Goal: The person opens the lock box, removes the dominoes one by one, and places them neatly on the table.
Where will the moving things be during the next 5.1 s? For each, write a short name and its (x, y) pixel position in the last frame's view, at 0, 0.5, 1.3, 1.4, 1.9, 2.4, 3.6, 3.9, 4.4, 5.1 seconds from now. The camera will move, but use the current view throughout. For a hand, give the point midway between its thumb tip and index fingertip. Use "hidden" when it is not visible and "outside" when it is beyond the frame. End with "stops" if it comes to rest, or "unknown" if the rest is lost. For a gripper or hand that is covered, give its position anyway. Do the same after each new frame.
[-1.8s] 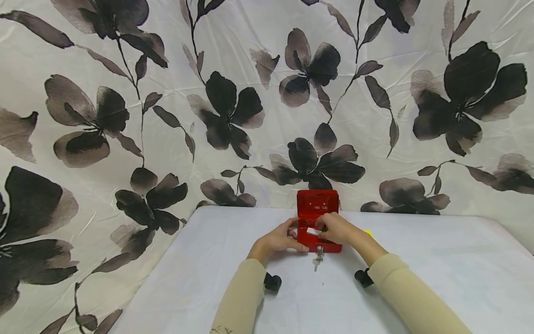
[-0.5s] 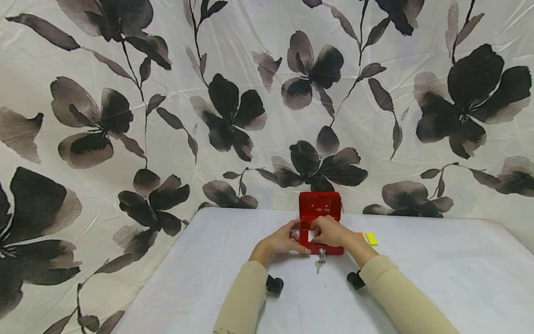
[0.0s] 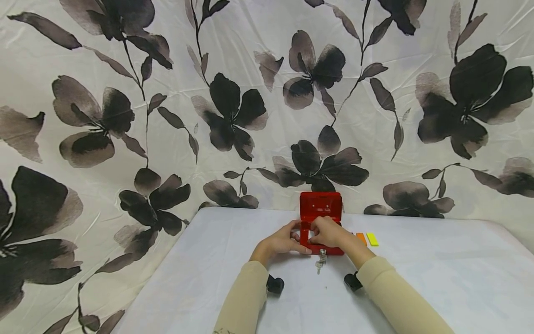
white domino: (312, 235) (312, 235) (310, 229) (310, 229) (314, 228) (325, 227) (364, 232) (374, 233) (385, 237) (384, 238)
right hand: (302, 235) (301, 236) (299, 230) (300, 229) (304, 229) (315, 228) (353, 235) (363, 234) (375, 238) (372, 237)

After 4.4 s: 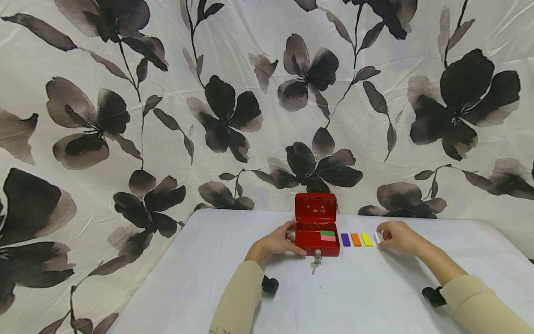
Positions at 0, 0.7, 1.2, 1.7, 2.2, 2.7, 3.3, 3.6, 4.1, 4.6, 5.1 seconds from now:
right hand: (369, 239) (366, 238) (366, 237) (350, 234) (330, 234) (320, 236) (318, 239) stops

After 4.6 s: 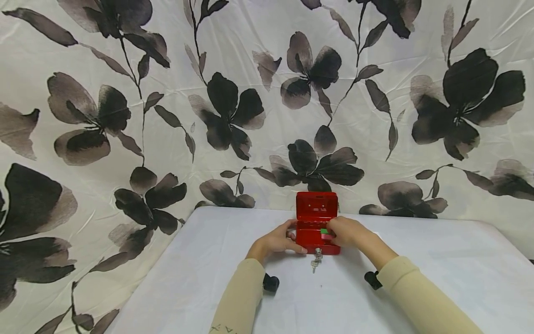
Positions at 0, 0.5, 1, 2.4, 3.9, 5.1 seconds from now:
pink domino: (326, 237) (326, 238) (324, 240) (317, 237) (316, 236) (325, 228)
right hand: (321, 239) (319, 240) (320, 241) (310, 237) (306, 238) (315, 229)

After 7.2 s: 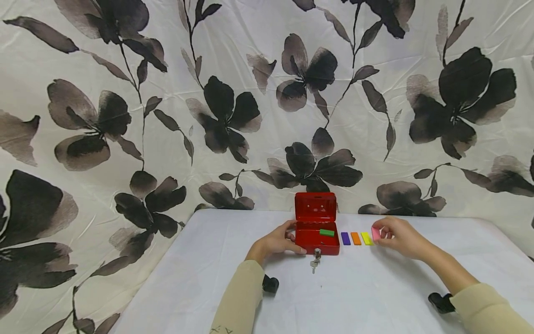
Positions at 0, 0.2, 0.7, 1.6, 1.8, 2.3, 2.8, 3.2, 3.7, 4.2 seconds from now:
pink domino: (376, 235) (380, 235) (388, 236) stops
right hand: (363, 235) (367, 236) (375, 237) (375, 237) (375, 237) (375, 237) (375, 236) (377, 236) (366, 233) (343, 233)

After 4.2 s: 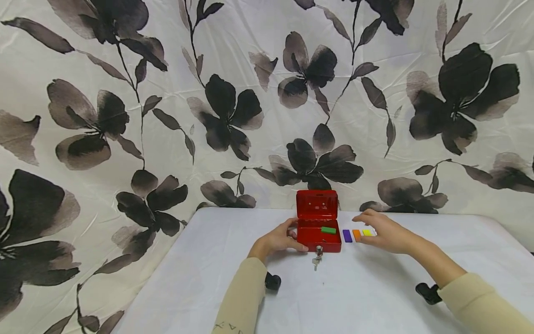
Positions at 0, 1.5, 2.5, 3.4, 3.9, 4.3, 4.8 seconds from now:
right hand: (345, 230) (318, 236) (317, 235) stops

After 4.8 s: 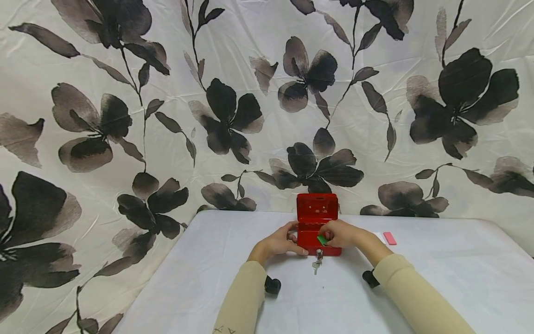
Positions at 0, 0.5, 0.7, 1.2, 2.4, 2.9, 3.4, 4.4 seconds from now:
green domino: (322, 240) (322, 240) (322, 240) (323, 238) (341, 229) (367, 232) (392, 233) (400, 237)
right hand: (313, 241) (313, 241) (313, 240) (313, 237) (330, 231) (355, 234) (380, 236) (388, 236)

